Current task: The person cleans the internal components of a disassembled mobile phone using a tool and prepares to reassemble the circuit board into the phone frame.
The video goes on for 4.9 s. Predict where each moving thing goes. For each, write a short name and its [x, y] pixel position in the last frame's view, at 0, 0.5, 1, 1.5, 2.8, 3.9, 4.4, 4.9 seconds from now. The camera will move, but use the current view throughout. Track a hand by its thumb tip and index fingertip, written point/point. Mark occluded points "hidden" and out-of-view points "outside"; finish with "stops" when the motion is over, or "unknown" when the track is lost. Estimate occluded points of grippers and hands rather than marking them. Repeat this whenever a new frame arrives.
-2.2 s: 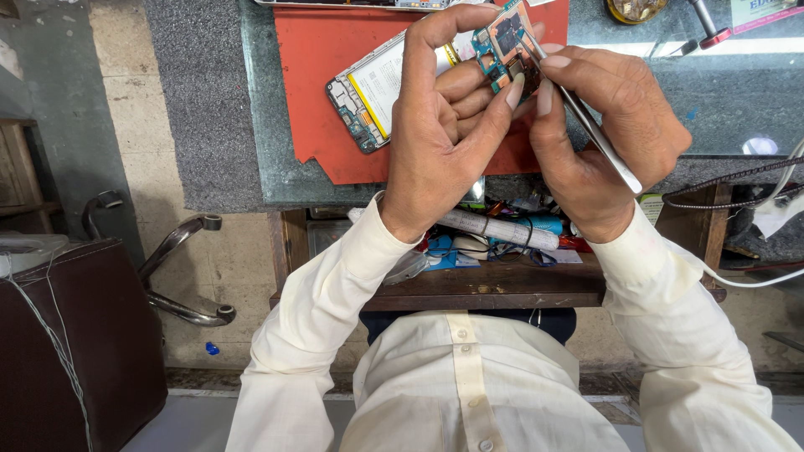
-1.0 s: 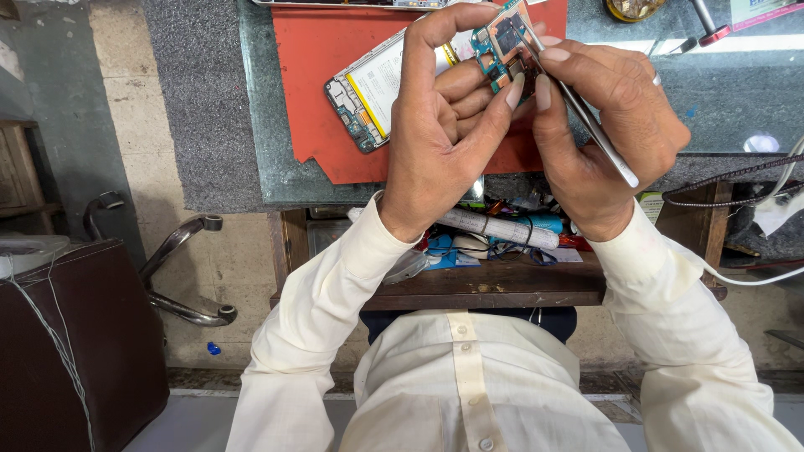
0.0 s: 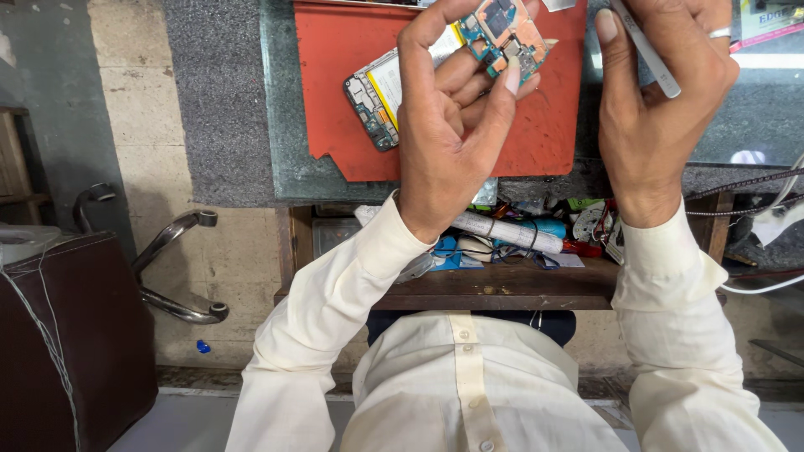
teal and copper circuit board: [506, 36] [508, 39] [510, 40] [512, 41] [514, 43] [517, 48] [533, 61] [531, 58]
metal tweezers: [638, 35] [640, 37] [637, 34] [690, 37] [648, 27] [693, 69] [680, 62] [625, 115]
left hand: [511, 75]/[469, 12] [512, 74]/[474, 12] [514, 78]/[474, 17] [513, 81]/[476, 12] [516, 80]/[478, 22] [517, 82]/[483, 17] [529, 91]/[502, 23] [528, 90]/[499, 17]
right hand: [614, 32]/[614, 1] [625, 46]/[641, 2] [611, 35]/[615, 3] [637, 33]/[645, 9] [613, 31]/[617, 3] [652, 46]/[674, 13] [641, 60]/[664, 48] [591, 79]/[606, 58]

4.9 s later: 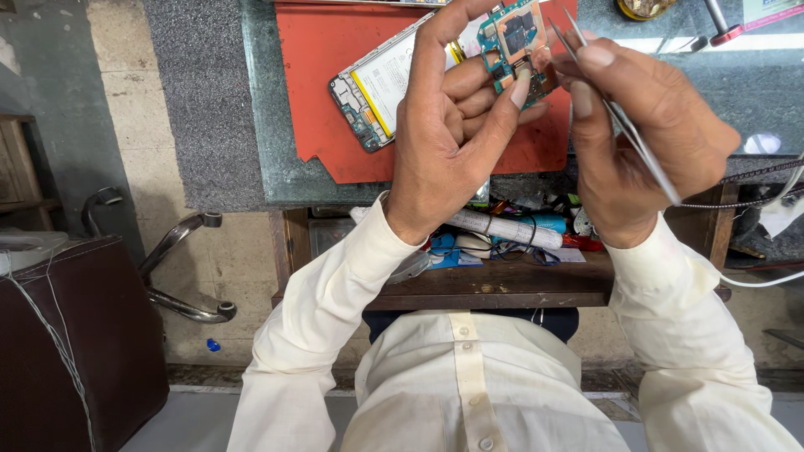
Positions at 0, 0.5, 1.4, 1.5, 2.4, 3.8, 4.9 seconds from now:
metal tweezers: [616, 110] [561, 106] [584, 101] [581, 108] [573, 111] [567, 109] [564, 105]
left hand: [517, 86]/[484, 12] [488, 74]/[470, 20] [466, 69]/[495, 30] [468, 68]/[495, 29] [479, 73]/[499, 33] [472, 77]/[497, 33] [466, 75]/[487, 29]
right hand: [580, 74]/[594, 52] [547, 90]/[541, 66] [577, 95]/[572, 54] [570, 98]/[570, 64] [565, 99]/[561, 77] [553, 99]/[556, 76] [550, 97]/[552, 68]

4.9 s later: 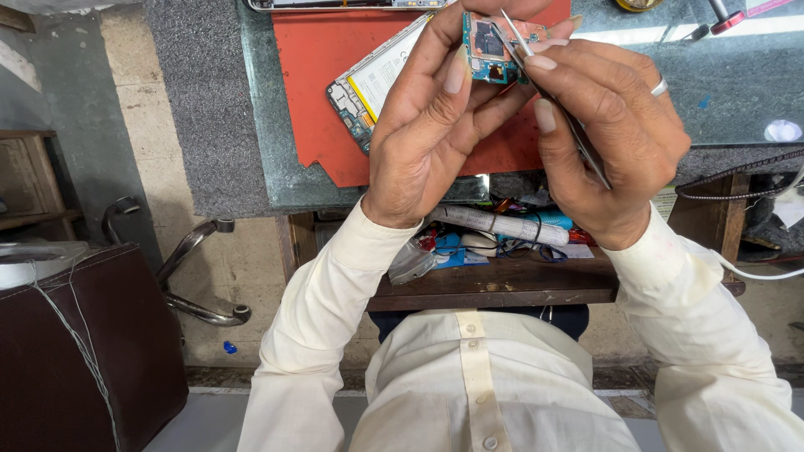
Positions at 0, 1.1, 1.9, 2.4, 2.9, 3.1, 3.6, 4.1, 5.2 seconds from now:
left hand: [455, 74]/[476, 27] [450, 74]/[475, 23] [454, 77]/[475, 8] [454, 79]/[474, 10] [454, 77]/[473, 18] [453, 81]/[474, 15] [454, 79]/[473, 19] [453, 79]/[475, 9] [460, 76]/[494, 15]

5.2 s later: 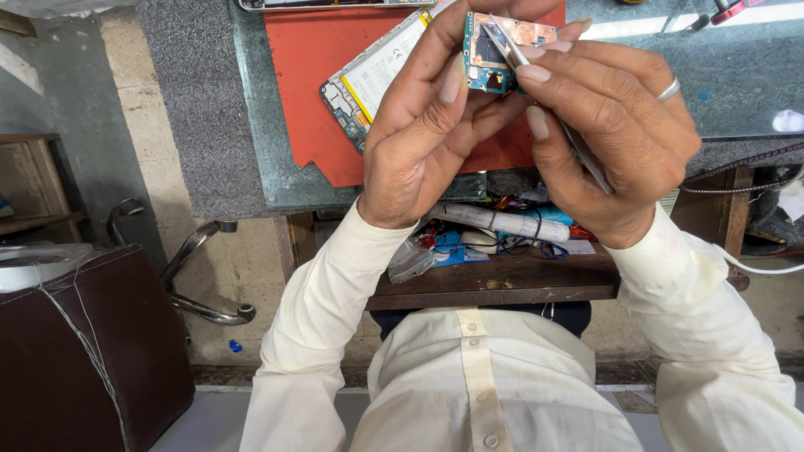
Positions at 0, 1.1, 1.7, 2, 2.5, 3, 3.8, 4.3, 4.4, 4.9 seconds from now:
teal and copper circuit board: [509, 55] [488, 78] [486, 79] [489, 77] [487, 78] [491, 76] [460, 50] [459, 50] [465, 53] [485, 80]
metal tweezers: [550, 105] [557, 109] [554, 112] [557, 111] [556, 113] [572, 111] [601, 51] [613, 75] [633, 75] [590, 115]
left hand: [453, 74]/[487, 13] [409, 64]/[486, 30] [412, 70]/[483, 35] [412, 72]/[483, 33] [412, 69]/[482, 34] [413, 68]/[481, 36] [381, 51]/[449, 18] [381, 51]/[449, 16] [385, 52]/[458, 25] [407, 68]/[493, 39]
right hand: [534, 95]/[533, 69] [534, 106]/[537, 84] [526, 106]/[530, 86] [537, 102]/[538, 81] [532, 107]/[531, 84] [550, 110]/[556, 89] [599, 49]/[586, 27] [620, 68]/[615, 42] [628, 57]/[638, 27] [582, 118]/[629, 77]

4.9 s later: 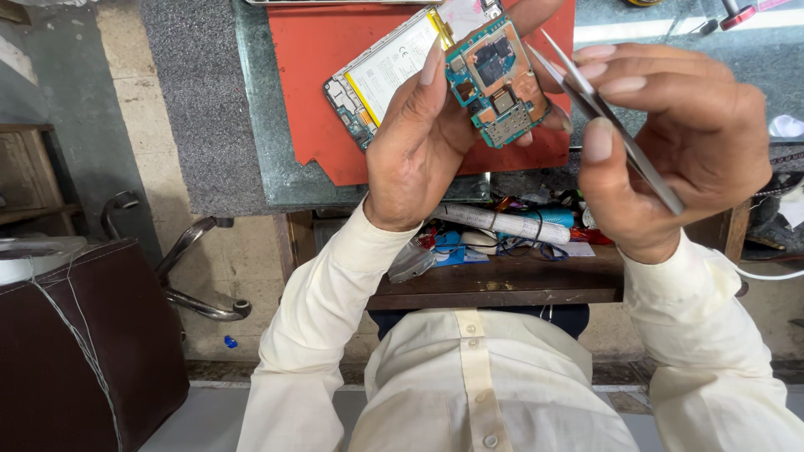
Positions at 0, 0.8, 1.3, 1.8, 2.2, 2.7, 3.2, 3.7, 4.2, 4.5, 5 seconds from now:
teal and copper circuit board: [498, 82] [499, 78] [503, 73] [505, 74] [511, 67] [507, 68] [503, 67] stops
metal tweezers: [603, 119] [589, 127] [592, 123] [588, 123] [582, 121] [594, 116] [595, 116] [590, 116] stops
left hand: [420, 67]/[506, 40] [426, 69]/[503, 51] [426, 67]/[503, 53] [427, 69]/[508, 40] [435, 66]/[510, 43] [433, 66]/[508, 23] [427, 70]/[507, 38] [425, 68]/[504, 56] [427, 64]/[502, 53] [426, 64]/[505, 48] [427, 71]/[506, 47]
right hand: [595, 122]/[645, 82] [569, 115]/[598, 98] [572, 109]/[601, 99] [567, 115]/[593, 102] [555, 110]/[583, 105] [578, 105]/[600, 95] [579, 100]/[602, 89] [576, 109]/[602, 92] [578, 105]/[601, 91] [575, 108]/[598, 94] [576, 112]/[599, 103]

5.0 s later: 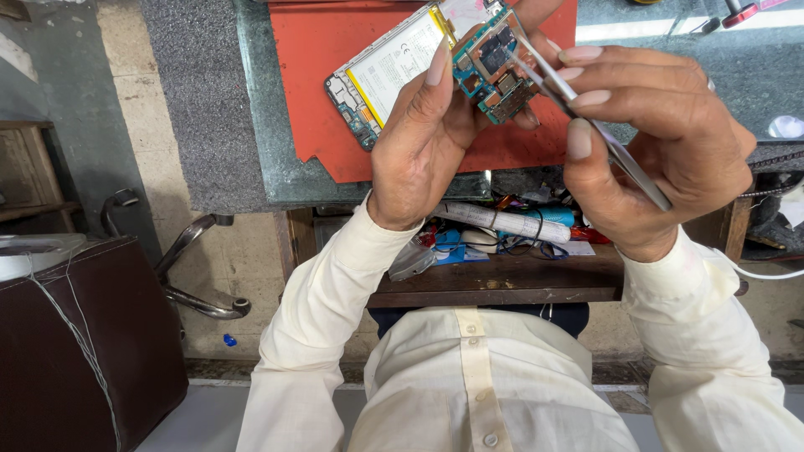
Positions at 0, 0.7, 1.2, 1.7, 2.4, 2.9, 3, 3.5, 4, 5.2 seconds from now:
teal and copper circuit board: [498, 65] [515, 130] [522, 137] [479, 72] [488, 59] [489, 79] [493, 83] [513, 117] [509, 122] [511, 137]
metal tweezers: [585, 118] [626, 54] [598, 92] [594, 55] [567, 37] stops
left hand: [427, 69]/[506, 45] [529, 168]/[533, 103] [529, 171]/[536, 108] [414, 45]/[517, 39] [416, 44]/[510, 25] [424, 51]/[519, 82] [433, 53]/[526, 71] [497, 83]/[549, 60] [499, 91]/[551, 79] [515, 95]/[561, 86]
right hand: [575, 109]/[599, 100] [624, 46]/[616, 31] [594, 82]/[592, 77] [582, 50]/[573, 35] [547, 115]/[586, 56] [536, 123]/[572, 67] [544, 114]/[574, 76] [570, 88]/[560, 66] [569, 84]/[557, 69] [568, 96]/[559, 100]

